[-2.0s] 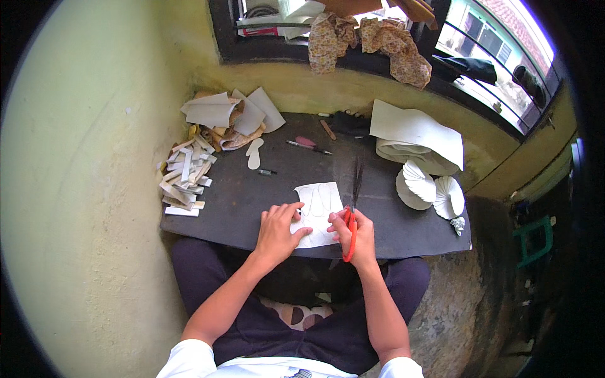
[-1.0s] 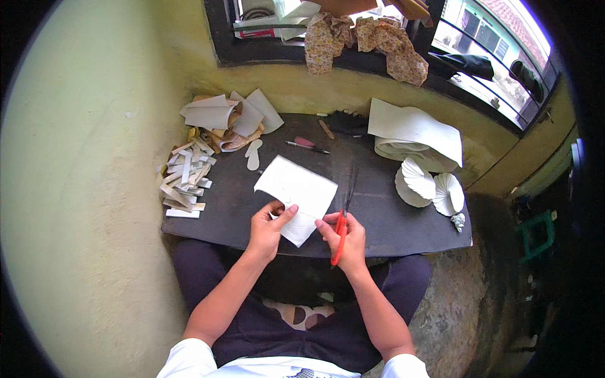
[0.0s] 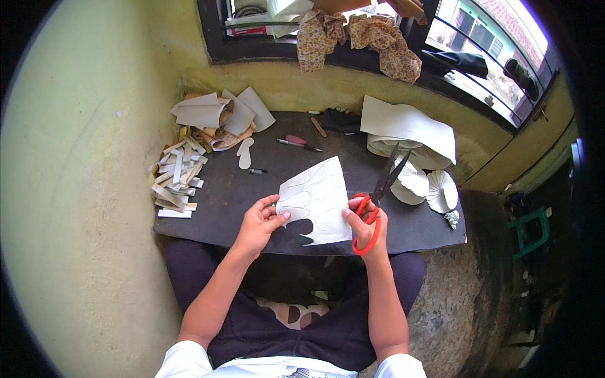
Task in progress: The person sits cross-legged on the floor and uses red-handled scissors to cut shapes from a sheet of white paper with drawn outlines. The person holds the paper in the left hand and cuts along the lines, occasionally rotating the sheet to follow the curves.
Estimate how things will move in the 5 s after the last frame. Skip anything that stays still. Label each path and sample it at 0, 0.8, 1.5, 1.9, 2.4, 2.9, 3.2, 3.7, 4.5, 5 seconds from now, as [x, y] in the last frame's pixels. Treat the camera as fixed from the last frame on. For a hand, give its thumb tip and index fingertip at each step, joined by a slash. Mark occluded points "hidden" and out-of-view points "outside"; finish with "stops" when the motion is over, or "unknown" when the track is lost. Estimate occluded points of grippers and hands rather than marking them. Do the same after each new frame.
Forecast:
white paper sheet with drawn outlines: [316, 201] [294, 188] [287, 185] [246, 179] [250, 189] [249, 189] [249, 191] [252, 196] [245, 198] [245, 197]
red-handled scissors: [375, 199] [336, 221] [342, 215] [306, 237] stops
left hand: [289, 214]/[277, 197] [297, 218]/[295, 209] [298, 220]/[296, 208] [274, 203]/[270, 194] [283, 212]/[276, 197] [289, 212]/[282, 203] [285, 211]/[279, 202] [293, 214]/[289, 211] stops
right hand: [346, 210]/[350, 205] [309, 227]/[315, 219] [314, 223]/[318, 220] [292, 243]/[292, 249] [292, 243]/[290, 254] [294, 242]/[293, 255] [289, 244]/[296, 258] [293, 245]/[294, 255] [293, 244]/[293, 255] [294, 244]/[296, 260]

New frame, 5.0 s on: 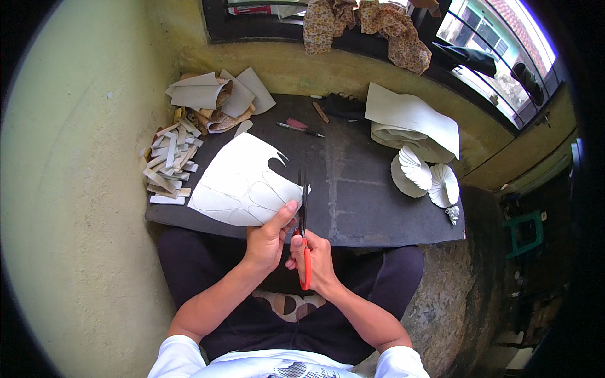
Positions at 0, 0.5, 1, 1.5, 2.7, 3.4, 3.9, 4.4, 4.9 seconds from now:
white paper sheet with drawn outlines: [242, 183] [240, 176] [239, 165] [239, 165] [241, 166] [241, 163] [242, 161] [242, 162] [263, 169]
left hand: [292, 206]/[285, 197] [289, 203]/[281, 191] [286, 203]/[278, 185] [282, 200]/[274, 181] [280, 202]/[274, 182] [274, 203]/[269, 179] [272, 202]/[266, 177] [272, 202]/[267, 178] [282, 203]/[277, 186]

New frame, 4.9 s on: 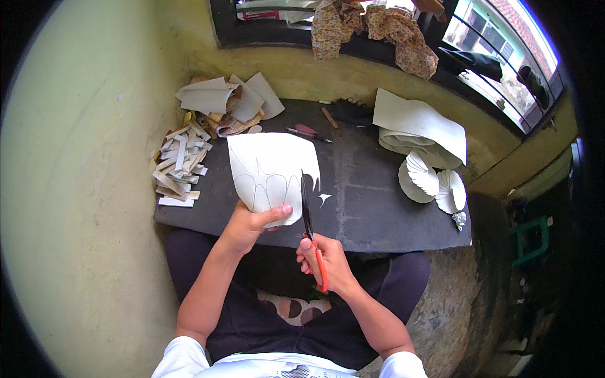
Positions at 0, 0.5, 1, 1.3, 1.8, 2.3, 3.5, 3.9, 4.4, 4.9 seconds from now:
right hand: [301, 238]/[302, 256] [303, 235]/[303, 257] [296, 237]/[317, 253] [294, 242]/[312, 258] [293, 243]/[309, 258] [297, 244]/[306, 257] [295, 245]/[307, 258] stops

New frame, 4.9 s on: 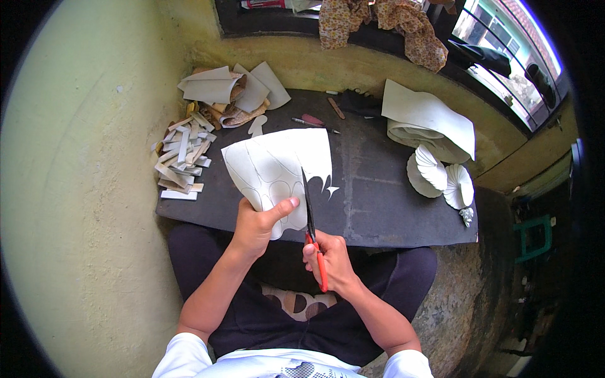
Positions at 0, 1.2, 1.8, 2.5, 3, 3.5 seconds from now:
white paper sheet with drawn outlines: [277, 176] [282, 178] [286, 180] [288, 180] [287, 179] [300, 170]

